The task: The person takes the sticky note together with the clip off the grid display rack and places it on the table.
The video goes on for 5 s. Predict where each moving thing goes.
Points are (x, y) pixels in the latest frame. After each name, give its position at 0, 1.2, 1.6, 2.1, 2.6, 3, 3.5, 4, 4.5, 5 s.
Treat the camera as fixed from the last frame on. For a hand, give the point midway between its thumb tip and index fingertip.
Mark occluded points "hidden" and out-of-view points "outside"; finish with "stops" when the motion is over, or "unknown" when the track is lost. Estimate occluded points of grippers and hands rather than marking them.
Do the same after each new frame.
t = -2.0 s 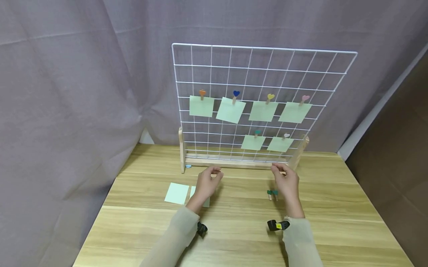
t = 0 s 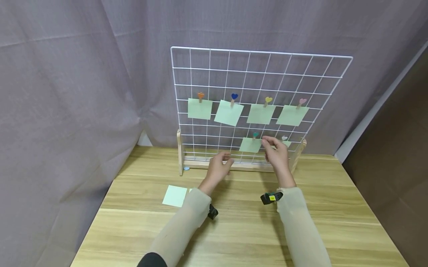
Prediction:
light green sticky note: (250, 145) (250, 145) (251, 147) (252, 149) (251, 151) (249, 155) (244, 158) (241, 161) (237, 164) (234, 167)
teal heart clip: (255, 136) (255, 135) (255, 136) (255, 136) (257, 138) (258, 141) (262, 143) (264, 147) (266, 154) (267, 160)
left hand: (239, 155) (248, 148) (250, 151) (250, 152) (249, 154) (247, 157) (242, 160) (239, 162) (235, 165) (232, 169)
right hand: (268, 138) (262, 133) (262, 134) (262, 133) (265, 134) (266, 138) (270, 141) (272, 145) (273, 151) (274, 157)

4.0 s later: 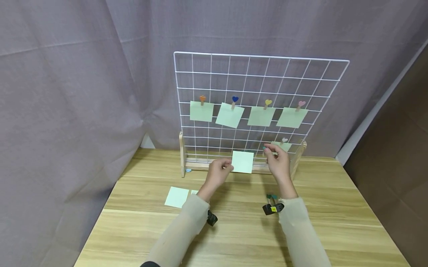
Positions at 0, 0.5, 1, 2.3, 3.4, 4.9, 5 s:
light green sticky note: (242, 162) (238, 165) (235, 168) (232, 179) (229, 187) (225, 197) (225, 197)
teal heart clip: (264, 149) (267, 155) (268, 161) (277, 179) (281, 190) (280, 199) (280, 199)
left hand: (240, 163) (236, 167) (233, 171) (230, 182) (227, 188) (226, 198) (226, 198)
right hand: (272, 146) (273, 153) (275, 158) (284, 176) (289, 186) (287, 194) (288, 194)

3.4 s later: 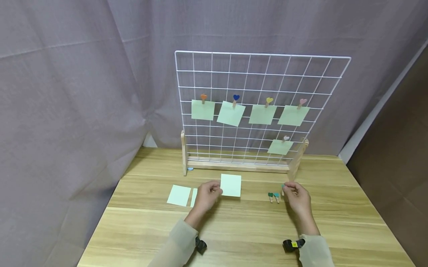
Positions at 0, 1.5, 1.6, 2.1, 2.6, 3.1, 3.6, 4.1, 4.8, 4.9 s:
light green sticky note: (231, 185) (227, 193) (227, 194) stops
teal heart clip: (283, 188) (282, 197) stops
left hand: (229, 187) (228, 196) (227, 197) (226, 199) (225, 203) (222, 202) (230, 194) (236, 187) (240, 179) (242, 178)
right hand: (291, 184) (289, 193) (289, 193) (289, 193) (289, 192) (290, 192) (291, 190) (293, 189) (297, 177) (297, 175)

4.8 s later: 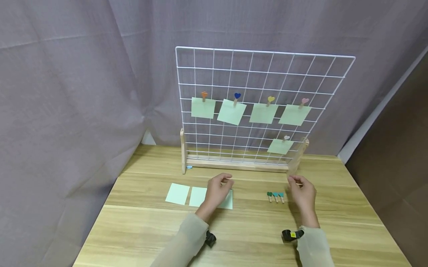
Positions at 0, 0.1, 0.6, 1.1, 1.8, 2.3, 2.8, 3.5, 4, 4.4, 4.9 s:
left hand: (240, 178) (242, 177) (247, 173) (251, 169) (258, 166) (263, 164) (265, 160) (270, 155) (275, 155) (272, 155) (278, 154)
right hand: (296, 176) (296, 175) (298, 166) (299, 158) (300, 148) (299, 141) (298, 136) (295, 136) stops

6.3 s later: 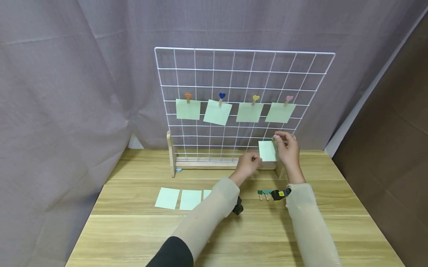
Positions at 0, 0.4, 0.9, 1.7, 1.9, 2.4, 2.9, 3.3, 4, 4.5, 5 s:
light green sticky note: (267, 151) (266, 154) (262, 160) (259, 165) (258, 167) (254, 173) (250, 179) (247, 184) (240, 192) (239, 198) (239, 201)
white heart clip: (274, 138) (276, 140) (277, 145) (279, 152) (278, 156) (276, 162) (277, 170) (277, 175) (279, 186) (278, 190) (276, 191)
left hand: (267, 161) (264, 163) (260, 168) (257, 175) (257, 176) (253, 182) (250, 187) (246, 193) (241, 201) (235, 205) (234, 206)
right hand: (282, 134) (283, 136) (284, 140) (286, 149) (285, 153) (284, 159) (284, 166) (284, 172) (286, 182) (284, 186) (283, 187)

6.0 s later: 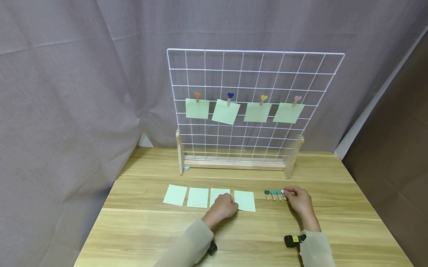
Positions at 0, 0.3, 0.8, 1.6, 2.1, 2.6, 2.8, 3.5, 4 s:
left hand: (240, 207) (239, 206) (240, 205) (226, 197) (216, 191) (207, 181) (204, 179) (198, 171) (197, 165)
right hand: (291, 190) (291, 190) (291, 189) (279, 181) (264, 177) (247, 169) (240, 167) (229, 159) (223, 155)

